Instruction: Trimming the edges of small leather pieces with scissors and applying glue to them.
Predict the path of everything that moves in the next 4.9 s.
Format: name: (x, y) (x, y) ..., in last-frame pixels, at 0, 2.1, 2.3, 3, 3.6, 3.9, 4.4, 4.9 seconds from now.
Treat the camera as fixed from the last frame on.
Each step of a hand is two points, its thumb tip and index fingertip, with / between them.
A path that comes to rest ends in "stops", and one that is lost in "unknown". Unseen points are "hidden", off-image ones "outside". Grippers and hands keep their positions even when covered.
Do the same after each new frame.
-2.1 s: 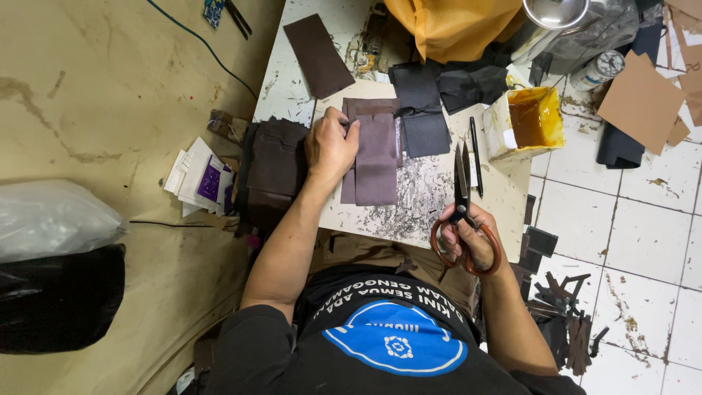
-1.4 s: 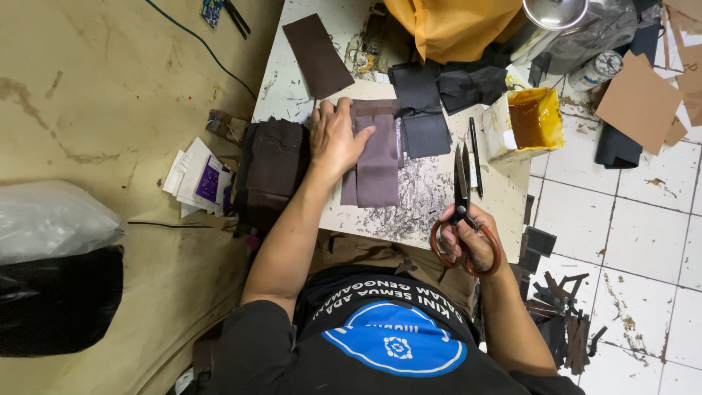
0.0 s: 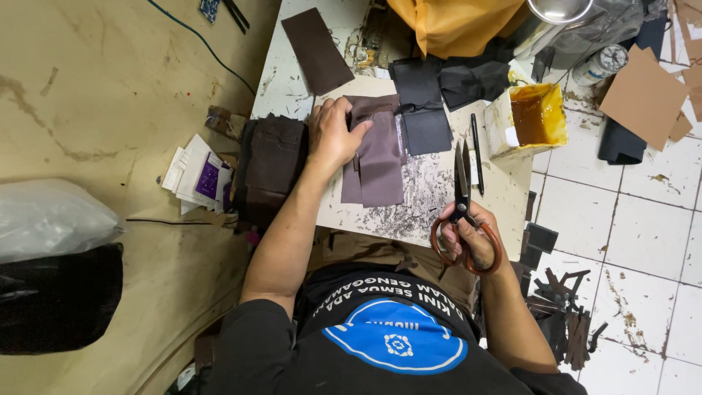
large scissors with red-brown handles: (463, 208) (464, 208) (463, 208) (463, 208) (462, 206) (450, 205) (438, 198) (446, 198)
brown leather piece with purplish lining: (377, 150) (377, 151) (378, 151) (377, 151) (342, 126) (352, 141) (397, 177) (393, 196)
left hand: (367, 127)/(350, 113) (365, 122)/(348, 118) (365, 123)/(348, 119) (364, 123)/(349, 121) (333, 105)/(321, 116) (350, 139)/(335, 146) (403, 182)/(390, 183) (402, 191)/(393, 201)
right hand: (461, 219)/(443, 214) (460, 219)/(443, 216) (460, 219)/(443, 216) (460, 219)/(443, 216) (461, 216)/(444, 213) (431, 217)/(430, 205) (391, 220)/(416, 196) (402, 212)/(427, 193)

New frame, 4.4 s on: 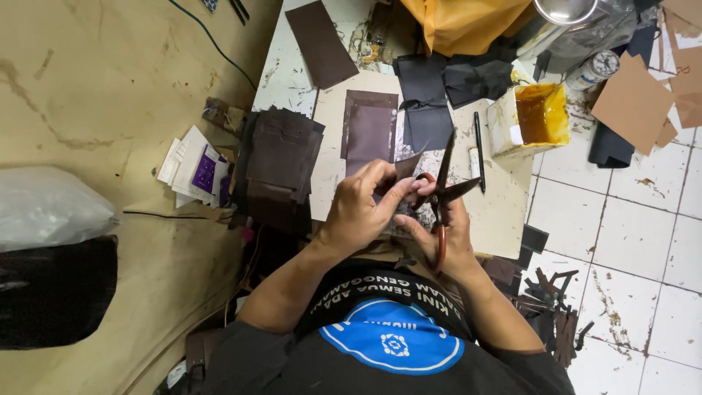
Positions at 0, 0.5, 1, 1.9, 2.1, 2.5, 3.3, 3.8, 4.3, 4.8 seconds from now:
large scissors with red-brown handles: (442, 197) (450, 197) (451, 195) (449, 195) (449, 194) (448, 193) (442, 188) (434, 187) (451, 184) (437, 246)
brown leather piece with purplish lining: (403, 176) (398, 195) (401, 194) (405, 199) (405, 199) (405, 196) (393, 190) (385, 183) (398, 195) (396, 171)
left hand: (409, 181)/(395, 181) (407, 190)/(397, 199) (417, 191)/(411, 190) (410, 204)/(394, 208) (408, 208)/(394, 210) (412, 208)/(393, 209) (403, 205)/(383, 213) (398, 190)/(383, 193) (398, 191)/(381, 186) (396, 170)/(385, 169)
right hand: (395, 218)/(420, 195) (406, 211)/(431, 192) (414, 201)/(432, 190) (420, 199)/(432, 191) (420, 200)/(431, 191) (421, 202)/(430, 193) (408, 195)/(426, 183) (407, 193)/(418, 184) (413, 192)/(430, 181) (434, 255)/(422, 249)

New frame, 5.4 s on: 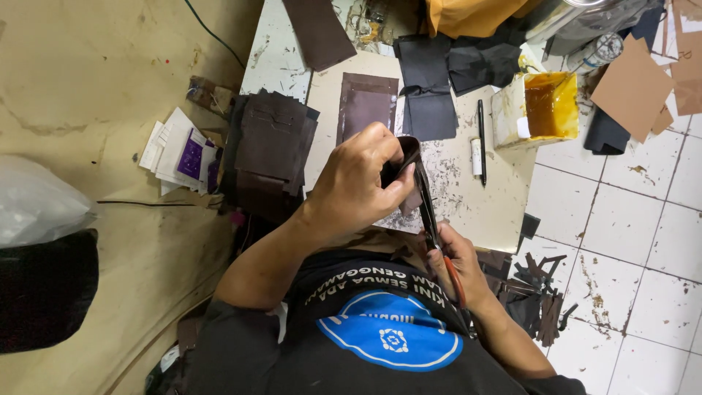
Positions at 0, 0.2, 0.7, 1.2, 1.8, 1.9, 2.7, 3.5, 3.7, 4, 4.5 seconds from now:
brown leather piece with purplish lining: (406, 169) (407, 169) (405, 170) (402, 172) (399, 171) (399, 171) (399, 217) (406, 227) stops
left hand: (409, 166)/(395, 168) (409, 165)/(397, 168) (407, 167)/(394, 168) (406, 168)/(393, 171) (404, 168)/(392, 172) (404, 168)/(392, 173) (399, 181)/(382, 189) (408, 189)/(390, 201) (407, 188)/(389, 200) (407, 187)/(386, 198) (406, 189)/(383, 197)
right hand: (432, 246)/(421, 245) (432, 246)/(422, 245) (437, 244)/(425, 245) (433, 247)/(422, 248) (430, 250)/(416, 250) (430, 249)/(417, 250) (436, 256)/(409, 247) (433, 247)/(407, 241) (432, 247)/(407, 237) stops

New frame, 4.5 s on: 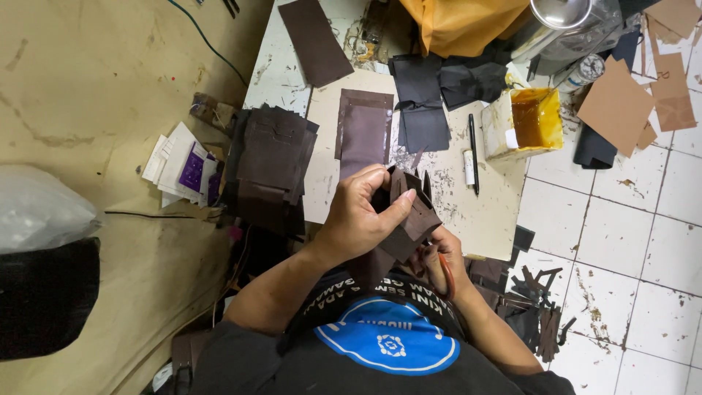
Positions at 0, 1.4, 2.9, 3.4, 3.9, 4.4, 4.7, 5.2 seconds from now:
large scissors with red-brown handles: (429, 239) (428, 176) (473, 190) (476, 189) (478, 189) (430, 187) stops
brown leather piece with purplish lining: (405, 225) (273, 198) (274, 157) stops
brown leather piece with purplish lining: (364, 137) (364, 137) (364, 137) (364, 137) (382, 154) (386, 184) (384, 190) (384, 196)
left hand: (407, 192)/(386, 201) (260, 188)/(257, 171) (418, 169)/(412, 165) (385, 126)/(382, 105) (385, 128)/(375, 115) (409, 182)/(396, 172) (403, 194)/(396, 185) (390, 196)/(379, 160)
right hand: (429, 246)/(408, 239) (438, 177)/(411, 184) (478, 193)/(454, 194) (474, 194)/(455, 196) (471, 193)/(455, 193) (389, 216)/(414, 181) (393, 208)/(413, 184) (404, 202)/(415, 187)

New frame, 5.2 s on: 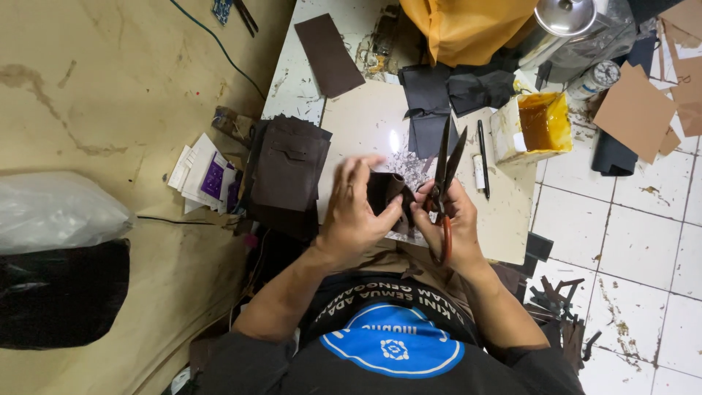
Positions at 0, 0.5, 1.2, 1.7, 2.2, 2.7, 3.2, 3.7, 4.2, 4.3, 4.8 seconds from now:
large scissors with red-brown handles: (441, 192) (444, 196) (429, 230) (421, 236) stops
brown leather piece with purplish lining: (392, 197) (402, 196) (386, 176) stops
left hand: (398, 198)/(387, 163) (405, 202)/(397, 183) (393, 184)/(387, 150) stops
right hand: (413, 205)/(422, 190) (415, 212)/(425, 196) (426, 243)/(412, 234) (418, 247)/(405, 240) (421, 246)/(404, 244) (419, 251)/(405, 243) (419, 245)/(403, 244) (420, 243)/(405, 247) (426, 249)/(404, 250) stops

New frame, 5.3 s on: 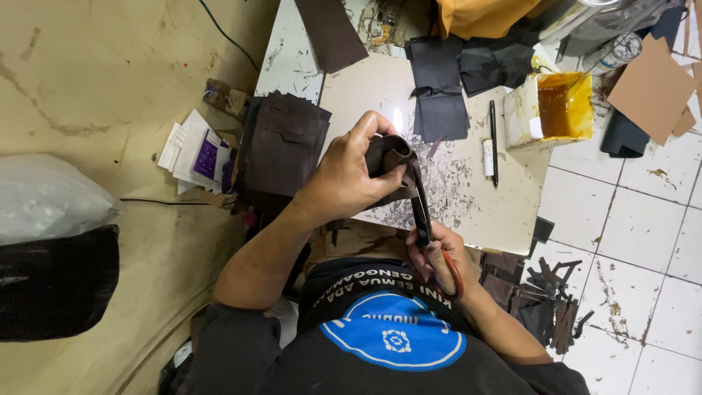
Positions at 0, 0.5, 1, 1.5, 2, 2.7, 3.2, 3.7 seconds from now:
large scissors with red-brown handles: (422, 228) (423, 227) (422, 226) (421, 227) (421, 228) (429, 232) (438, 219) (436, 177)
brown leather piece with purplish lining: (392, 166) (393, 170) (392, 172) (392, 177) (395, 186) (409, 208) (406, 205) (396, 198)
left hand: (399, 173)/(394, 140) (403, 175)/(398, 143) (400, 177)/(395, 144) (405, 174)/(404, 145) (410, 171)/(406, 153) (424, 180)/(414, 182) (421, 180)/(410, 180) (416, 171)/(404, 168)
right hand: (434, 241)/(407, 242) (432, 240)/(407, 238) (428, 237)/(408, 239) (430, 240)/(406, 240) (430, 241)/(404, 238) (437, 236)/(412, 242) (424, 231)/(418, 230) (434, 197)/(440, 162)

